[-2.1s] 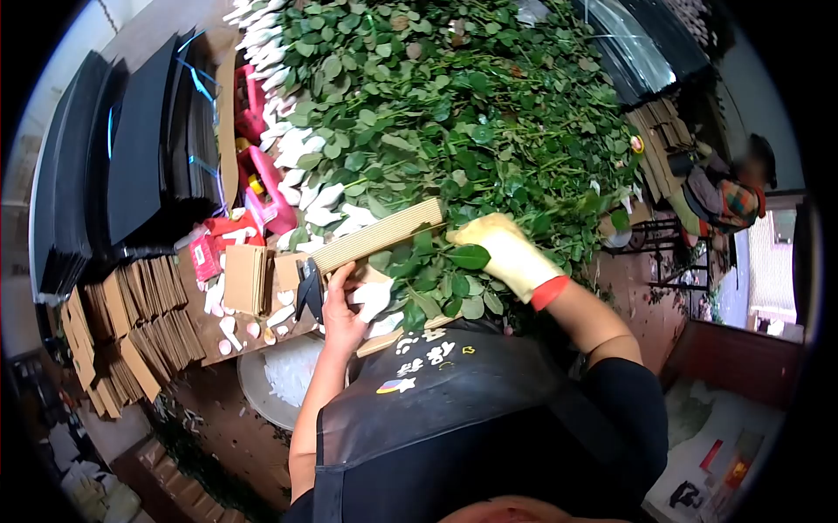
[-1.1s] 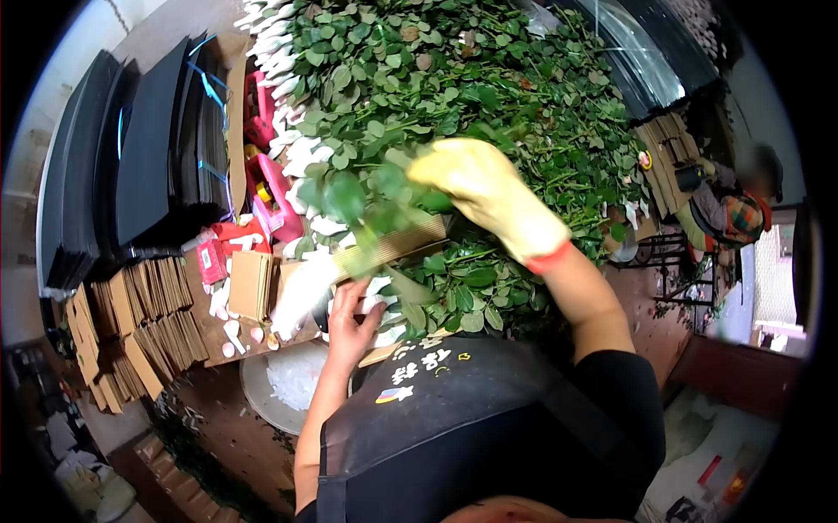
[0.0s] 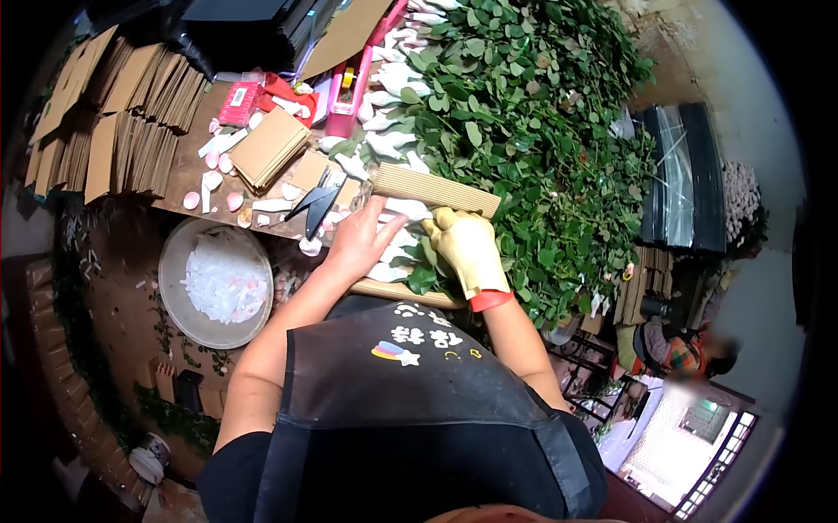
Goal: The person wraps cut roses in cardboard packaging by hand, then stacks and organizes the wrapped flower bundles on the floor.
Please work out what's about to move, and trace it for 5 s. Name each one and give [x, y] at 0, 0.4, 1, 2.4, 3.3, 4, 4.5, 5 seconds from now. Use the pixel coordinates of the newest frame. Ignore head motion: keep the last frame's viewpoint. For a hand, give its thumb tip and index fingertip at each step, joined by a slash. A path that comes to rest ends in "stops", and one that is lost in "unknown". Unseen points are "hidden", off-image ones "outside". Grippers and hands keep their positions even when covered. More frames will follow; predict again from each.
pink rose with leafy stem: [411, 209] [395, 216] [395, 211] [389, 221] [389, 221] [389, 221] [402, 230] [484, 295]
white foam net bud sleeves: [401, 238] [393, 238] [388, 240] [372, 244] [315, 261] [327, 279] hidden hidden
left hand: [404, 221]/[389, 204] [379, 218]/[378, 219] [386, 216]/[377, 226] [363, 222]/[364, 237] [318, 246]/[309, 250] [334, 245]/[334, 255] [340, 261]/[333, 249] [458, 299]/[486, 281]
right hand: [427, 222]/[441, 225] [426, 221]/[433, 220] [419, 226]/[433, 222] [415, 241]/[431, 225] [409, 264]/[419, 254] [403, 276]/[415, 273] [422, 240]/[424, 224] [479, 295]/[487, 266]

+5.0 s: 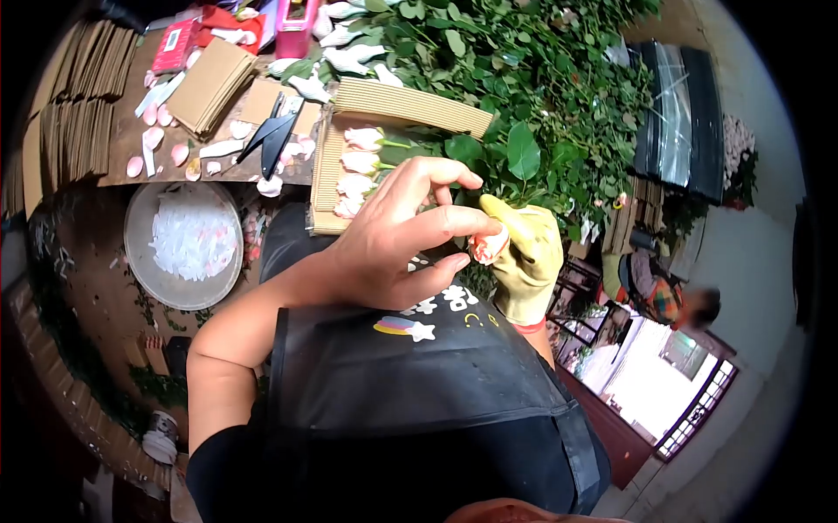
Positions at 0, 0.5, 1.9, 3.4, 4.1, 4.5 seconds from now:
pink rose with leafy stem: [488, 243] [491, 250] [410, 118] [383, 138] stops
pink rose with leafy stem: hidden hidden [346, 211] [401, 218] stops
left hand: [453, 246]/[491, 226] [465, 246]/[490, 226] [299, 175]/[301, 152] [392, 234]/[377, 204] [378, 214]/[388, 197] [381, 211]/[396, 195]
right hand: [477, 237]/[486, 201] [481, 250]/[480, 219] [427, 137]/[434, 111] [411, 227]/[399, 202] [417, 230]/[403, 208] [414, 224]/[410, 213]

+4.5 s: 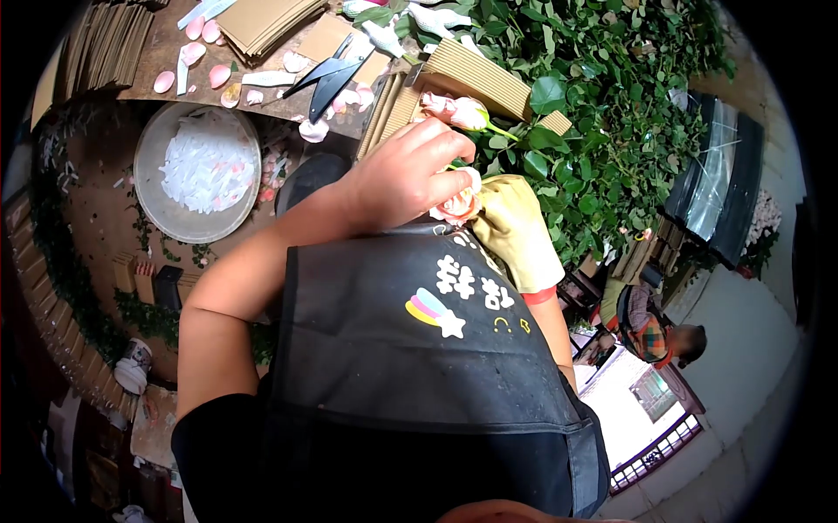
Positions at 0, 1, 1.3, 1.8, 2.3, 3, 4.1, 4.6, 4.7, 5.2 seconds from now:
pink rose with leafy stem: [458, 196] [443, 174] [447, 171] [411, 177] stops
pink rose with leafy stem: [431, 131] [431, 131] [431, 131] [431, 131] [464, 139] [479, 157] [473, 147] [479, 154] [479, 157] [477, 150]
plucked pink rose petals: hidden hidden hidden hidden hidden hidden [414, 123] [418, 132] [418, 134] [421, 142]
left hand: [448, 190]/[471, 179] [445, 193]/[437, 183] [435, 206]/[428, 197] [270, 193]/[260, 183] [416, 153]/[410, 133] [454, 170]/[458, 158] [418, 153]/[414, 138] [450, 164]/[464, 150] [448, 163]/[458, 156] [436, 153]/[449, 138]
right hand: [469, 210]/[471, 198] [448, 193]/[465, 197] [449, 192]/[461, 186] [461, 165]/[472, 141] [473, 157]/[472, 148] [488, 169]/[485, 158] [481, 163]/[483, 158] [487, 168]/[485, 160] stops

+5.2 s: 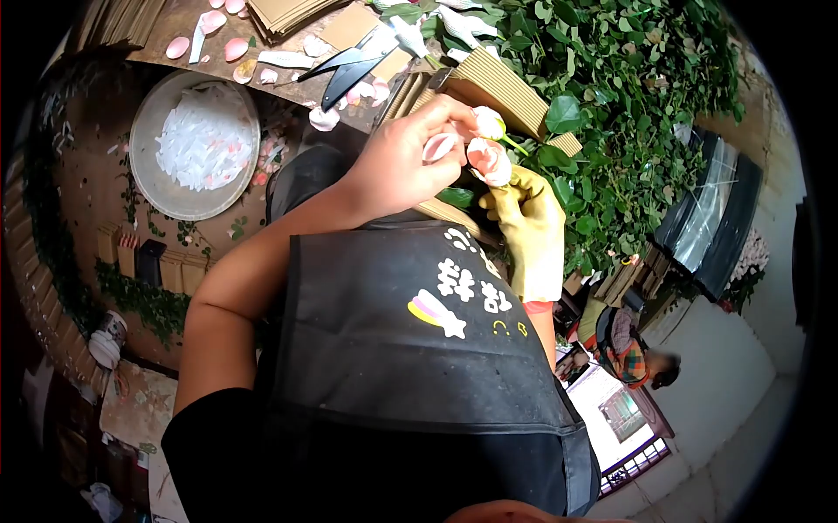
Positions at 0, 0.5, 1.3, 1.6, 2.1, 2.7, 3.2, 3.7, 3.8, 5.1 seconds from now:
pink rose with leafy stem: [488, 123] [488, 123] [488, 123] [488, 123] [488, 123] [501, 114] [470, 109] [486, 117] [483, 114] [461, 102]
pink rose with leafy stem: [490, 161] [483, 164] [454, 143] [454, 143] [454, 143] [448, 139] hidden hidden hidden [448, 122]
plucked pink rose petals: [440, 146] [438, 168] hidden hidden hidden hidden hidden hidden hidden hidden
left hand: [453, 159]/[468, 146] [466, 177]/[464, 176] [380, 148]/[386, 120] [420, 189]/[428, 117] [430, 171]/[434, 112] [440, 154]/[433, 125] [450, 136]/[435, 95] [449, 136]/[436, 106] [451, 137]/[436, 107] [296, 70]/[279, 39]
right hand: [494, 182]/[496, 172] [490, 180]/[490, 168] [454, 196]/[457, 198] [463, 196]/[466, 182] [470, 189]/[474, 186] [495, 157]/[506, 141] [481, 155]/[482, 132] [503, 158]/[509, 124] [499, 151]/[499, 114] [389, 213]/[360, 172]

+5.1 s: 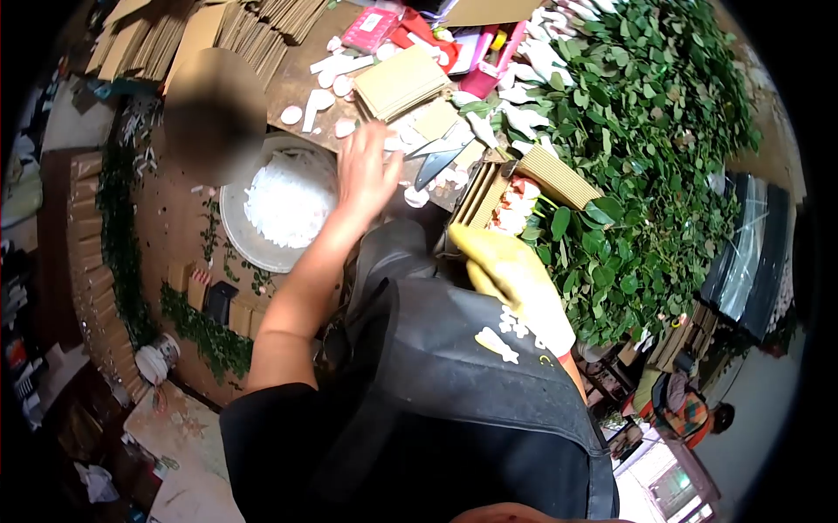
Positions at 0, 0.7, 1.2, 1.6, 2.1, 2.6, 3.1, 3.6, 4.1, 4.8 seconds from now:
corrugated cardboard wrapper: [530, 209] [530, 209] [530, 209] [530, 209] [520, 224] [545, 224] [534, 222] [527, 223] [523, 219] [524, 216]
small flat cardboard sheet: [398, 82] [528, 216] [504, 219] [497, 221] [500, 223] [508, 226] hidden hidden hidden hidden
black plier stapler: [440, 153] [440, 153] [440, 153] [440, 153] [440, 153] [440, 153] [440, 153] [440, 153] [448, 151] [469, 206]
left hand: [400, 155]/[387, 128] [527, 271]/[521, 193] [521, 242]/[551, 203] [498, 250]/[532, 202] [498, 252]/[533, 203] [505, 238]/[540, 198] [502, 251]/[531, 238] [510, 243]/[528, 225] [431, 176]/[427, 147] [428, 219]/[448, 195]
right hand: [477, 267]/[460, 236] [546, 249]/[540, 243] [535, 232]/[527, 243] [530, 311]/[524, 326] [547, 322]/[547, 326] [548, 269]/[557, 254] [546, 224]/[553, 214] [556, 229]/[545, 214] [538, 249]/[534, 210] [540, 249]/[533, 210]

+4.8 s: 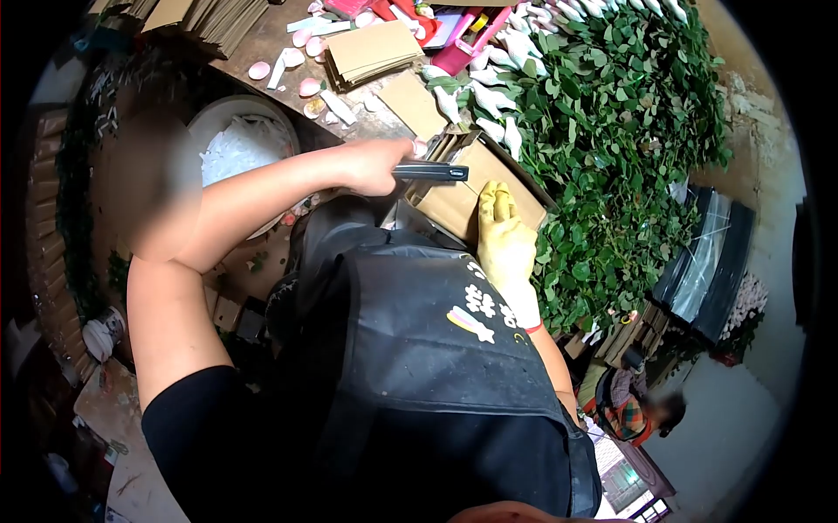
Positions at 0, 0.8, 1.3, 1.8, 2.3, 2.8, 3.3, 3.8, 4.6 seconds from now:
corrugated cardboard wrapper: [481, 191] [476, 194] [479, 192] [479, 191] [513, 207] [504, 213] [494, 211] [517, 214] [507, 204]
black plier stapler: [427, 171] [389, 213] [416, 163] [439, 124] [457, 177] [586, 275] [534, 271] [563, 272] hidden
left hand: [383, 180]/[406, 160] [377, 195]/[386, 176] [398, 150]/[407, 145] [422, 107]/[424, 103] [476, 239]/[460, 160] [485, 249]/[537, 206] [485, 245]/[524, 210] [508, 280]/[527, 208] [461, 52]/[455, 41]
right hand: [496, 223]/[491, 185] [498, 219]/[491, 185] [495, 218]/[494, 186] [495, 222]/[495, 184] [446, 253]/[500, 169] [567, 273]/[581, 260] [525, 291]/[535, 269] [543, 293]/[574, 257] [525, 245]/[522, 227]

